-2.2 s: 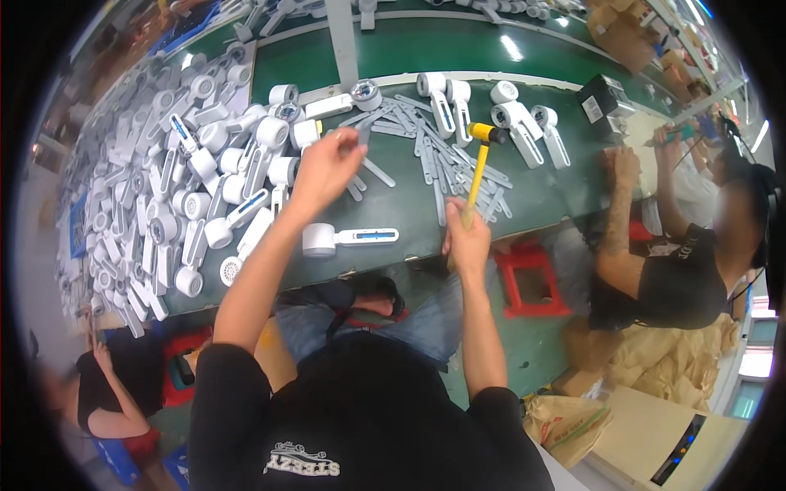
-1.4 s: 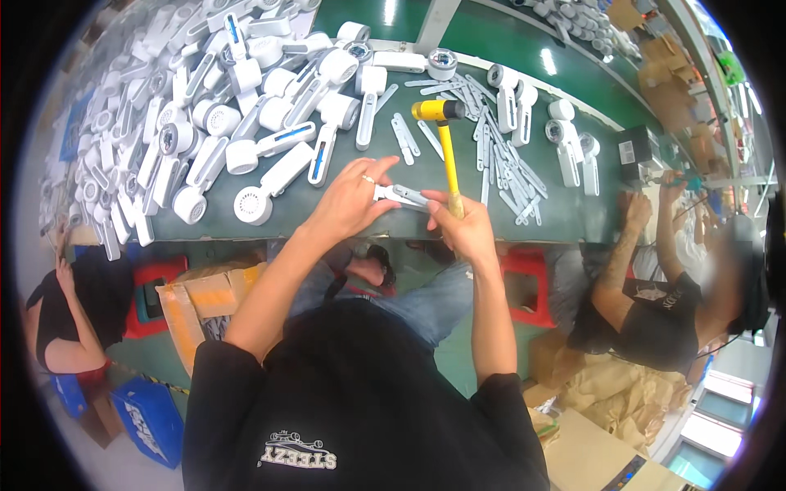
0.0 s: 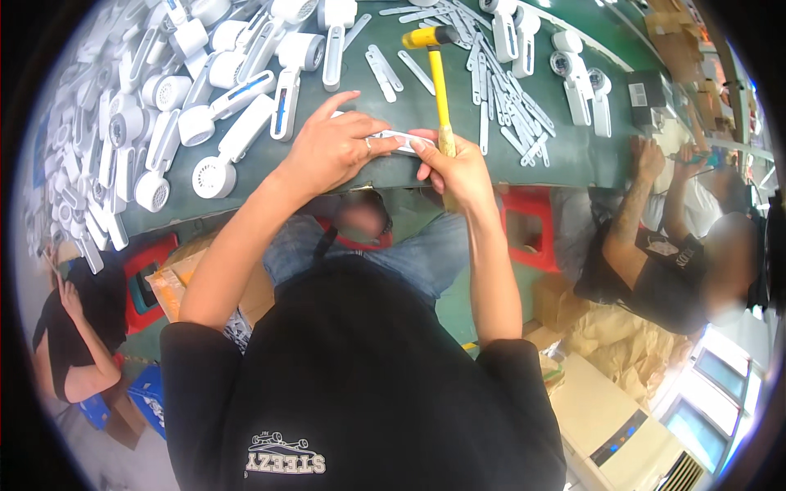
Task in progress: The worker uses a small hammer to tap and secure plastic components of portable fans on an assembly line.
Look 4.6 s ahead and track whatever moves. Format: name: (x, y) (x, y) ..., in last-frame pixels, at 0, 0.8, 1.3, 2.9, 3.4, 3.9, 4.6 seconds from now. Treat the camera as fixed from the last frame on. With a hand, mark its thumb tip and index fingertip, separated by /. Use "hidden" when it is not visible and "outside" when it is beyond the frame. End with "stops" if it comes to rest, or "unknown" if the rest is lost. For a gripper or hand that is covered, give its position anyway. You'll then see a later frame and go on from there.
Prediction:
yellow-handled mallet: (440, 96) (467, 186) (466, 191) (471, 169) (437, 172) (586, 96) (457, 119)
white portable fan: (378, 139) (381, 136) (379, 136) (444, 130) (445, 128) (442, 127) hidden
white portable fan: (599, 101) (599, 101) (599, 101) (599, 101) (599, 101) (595, 94) (407, 122)
gray plastic cover strip: (399, 140) (404, 140) (405, 141) (424, 126) (417, 127) (422, 129) hidden
left hand: (378, 150)/(400, 142) (383, 145)/(399, 138) (381, 146)/(398, 138) (395, 139)/(415, 126) (402, 138)/(397, 81) (399, 143)/(414, 126) unknown
right hand: (412, 143)/(410, 137) (459, 247)/(472, 208) (456, 247)/(468, 206) (471, 229)/(488, 192) (443, 230)/(457, 188) (567, 118)/(591, 116) (442, 152)/(450, 156)

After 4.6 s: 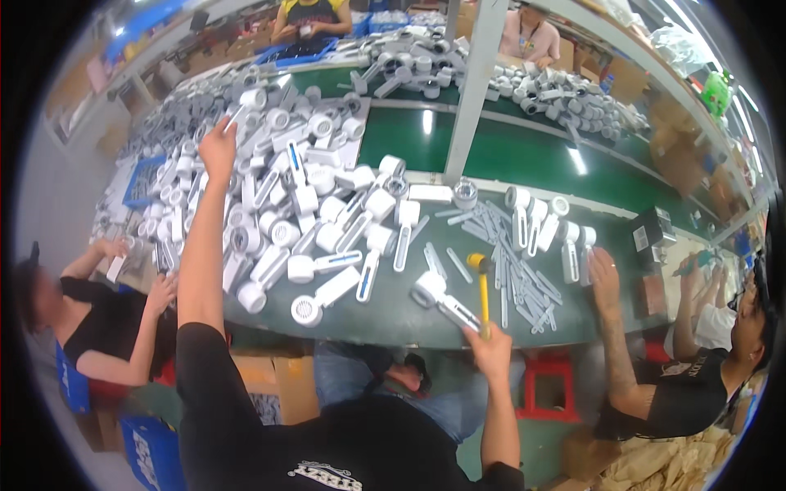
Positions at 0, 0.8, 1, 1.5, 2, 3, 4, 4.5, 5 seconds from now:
yellow-handled mallet: (484, 301) (484, 296) (563, 312) (565, 376) (556, 375) (503, 292) (486, 287) (496, 353) (492, 352)
left hand: (237, 124)/(230, 117) (312, 154)/(308, 150) (431, 248)/(429, 245) (510, 265)/(492, 259) (505, 276)/(507, 274) (428, 318)/(431, 289) (442, 316)/(457, 313) stops
right hand: (470, 326)/(477, 329) (469, 327)/(482, 310) (526, 331)/(532, 323) (537, 384)/(539, 379) (529, 385)/(531, 379) (471, 320)/(469, 315) (464, 316)/(459, 315) (483, 389)/(496, 366) (478, 388)/(492, 363)

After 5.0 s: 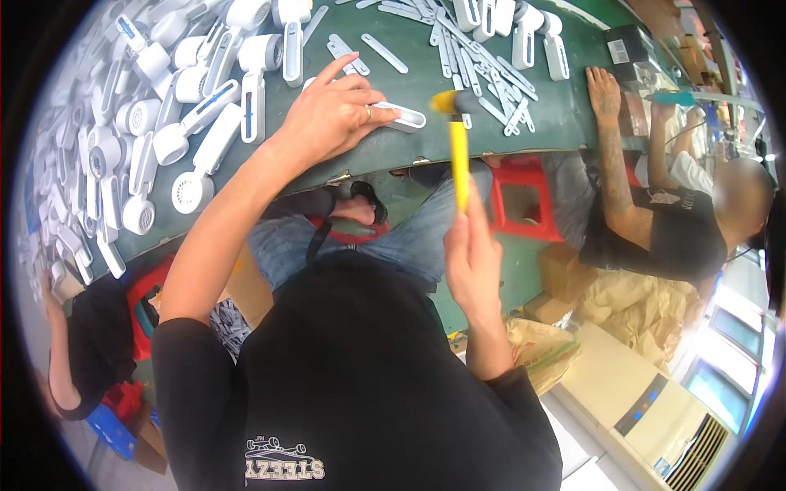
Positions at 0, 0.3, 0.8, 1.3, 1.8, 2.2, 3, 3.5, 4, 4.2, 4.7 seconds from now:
yellow-handled mallet: (459, 160) (440, 160) (458, 163) (452, 159) (462, 156) (413, 166) (592, 60) (428, 76) (423, 99) (405, 89) (478, 89)
white portable fan: (368, 108) (367, 108) (373, 107) (391, 125) (406, 115) (401, 124) (405, 125) (100, 62) hidden hidden hidden
white portable fan: (555, 47) (555, 47) (555, 47) (555, 47) (555, 47) (555, 47) (562, 49) (361, 107) (357, 121) (348, 111) (337, 113)
gray plastic cover strip: (395, 114) (392, 113) (397, 115) (376, 131) (383, 122) (370, 132) (383, 129) (86, 92) hidden hidden hidden
left hand: (380, 121)/(397, 113) (378, 117)/(397, 110) (379, 124)/(400, 111) (357, 156)/(373, 128) (364, 140)/(377, 122) (364, 143)/(356, 94) (367, 148)/(377, 128) (92, 114)/(79, 108) unknown
right hand: (450, 214)/(461, 176) (452, 215)/(460, 176) (464, 211)/(468, 181) (455, 224)/(461, 186) (444, 223)/(459, 183) (425, 230)/(433, 188) (573, 76)/(574, 89) (417, 125)/(417, 115) (405, 144)/(407, 134) (396, 137)/(403, 129) (437, 109)/(433, 99)

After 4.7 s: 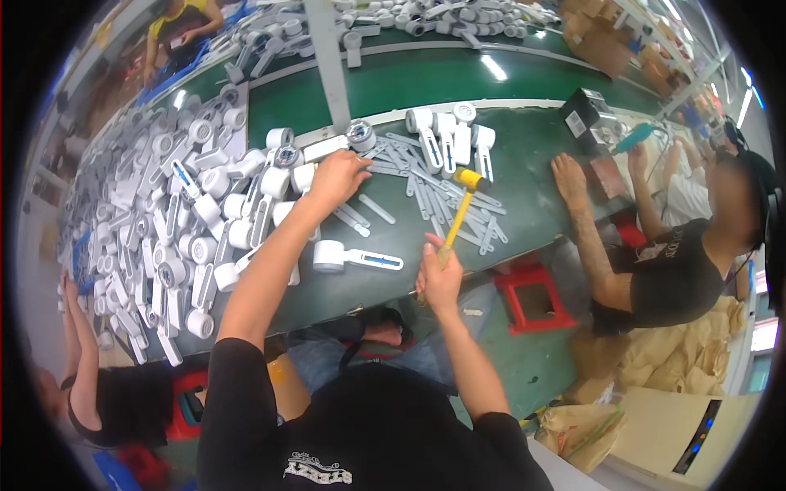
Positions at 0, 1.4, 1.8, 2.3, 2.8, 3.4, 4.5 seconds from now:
yellow-handled mallet: (457, 221) (413, 212) (392, 217) (402, 219) (433, 279) (429, 288) (421, 279)
white portable fan: (354, 258) (362, 254) (367, 253) (370, 257) (369, 257) (369, 256) (380, 250)
gray plastic cover strip: hidden (378, 252) (380, 256) (383, 258) (385, 258) (386, 259) (365, 260)
left hand: (365, 176)/(368, 165) (364, 271)/(354, 240) (368, 263)/(364, 253) (371, 269)/(379, 258) (367, 265)/(380, 257) (369, 263)/(380, 254) (360, 275)/(361, 261)
right hand: (427, 246)/(425, 237) (401, 256)/(400, 252) (394, 257)/(394, 249) (391, 259)/(391, 260) (440, 324)/(445, 293) (435, 328)/(439, 297) (428, 338)/(432, 302)

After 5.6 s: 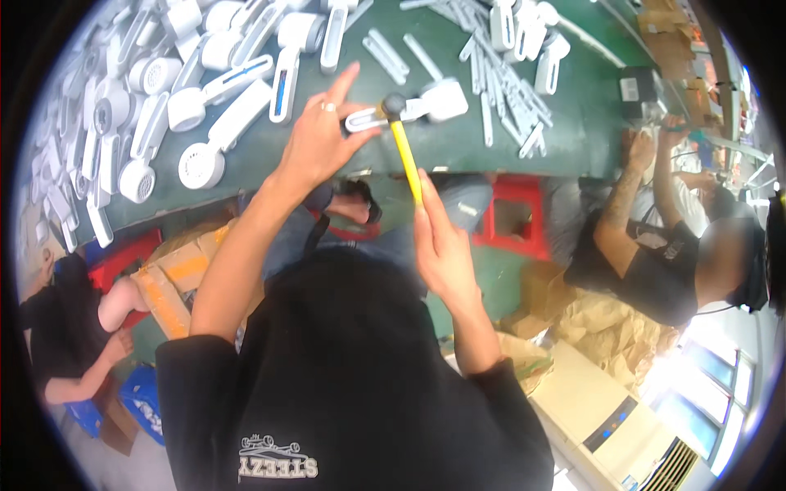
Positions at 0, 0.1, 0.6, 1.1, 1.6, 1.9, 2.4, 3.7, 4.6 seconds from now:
yellow-handled mallet: (407, 157) (460, 142) (601, 75) (445, 88) (447, 110) (425, 95) (491, 101) (504, 115) (434, 66)
white portable fan: (549, 63) (549, 63) (572, 72) (374, 103) (378, 118) (363, 104) (370, 106) (372, 102) (352, 100)
gray plastic cover strip: (377, 118) (376, 114) (395, 117) hidden hidden hidden hidden hidden hidden
gray plastic cover strip: hidden hidden hidden hidden hidden hidden hidden (427, 111) (383, 103)
left hand: (374, 131)/(357, 65) (366, 130)/(353, 69) (358, 137)/(372, 125) unknown
right hand: (418, 213)/(430, 170) (451, 185)/(481, 150) (563, 91)/(565, 104) (424, 129)/(423, 120) (425, 152)/(428, 138) (413, 139)/(417, 132) (446, 122)/(443, 105) (441, 131)/(434, 121) (413, 108)/(407, 103)

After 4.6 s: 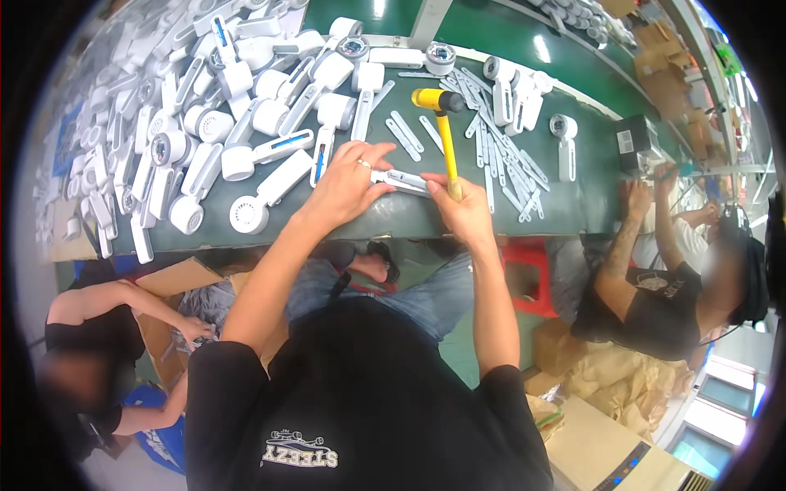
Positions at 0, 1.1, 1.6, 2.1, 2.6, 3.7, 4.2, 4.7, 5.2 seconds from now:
yellow-handled mallet: (447, 147) (449, 153) (440, 179) (485, 196) (463, 247) (489, 246) (448, 218) (454, 226) (429, 229)
white portable fan: (381, 177) (397, 180) (398, 191) (399, 195) (400, 196) (436, 190) (430, 190) stops
gray plastic cover strip: (405, 179) (418, 184) (418, 197) (420, 202) (422, 202) (421, 192) (411, 193) (412, 194) (400, 199)
left hand: (388, 187)/(394, 147) (403, 192)/(418, 184) (401, 201)/(419, 195) (401, 203)/(418, 197) (406, 203)/(418, 197) (399, 210)/(418, 192) (395, 209)/(407, 194) (395, 205)/(407, 192) (394, 208)/(384, 153)
right hand: (429, 185)/(425, 179) (423, 200)/(430, 185) (426, 208)/(434, 193) (463, 238)/(469, 218) (463, 297)/(474, 261) (481, 284)/(488, 253) (453, 269)/(467, 235) (451, 278)/(467, 242) (435, 278)/(448, 238)

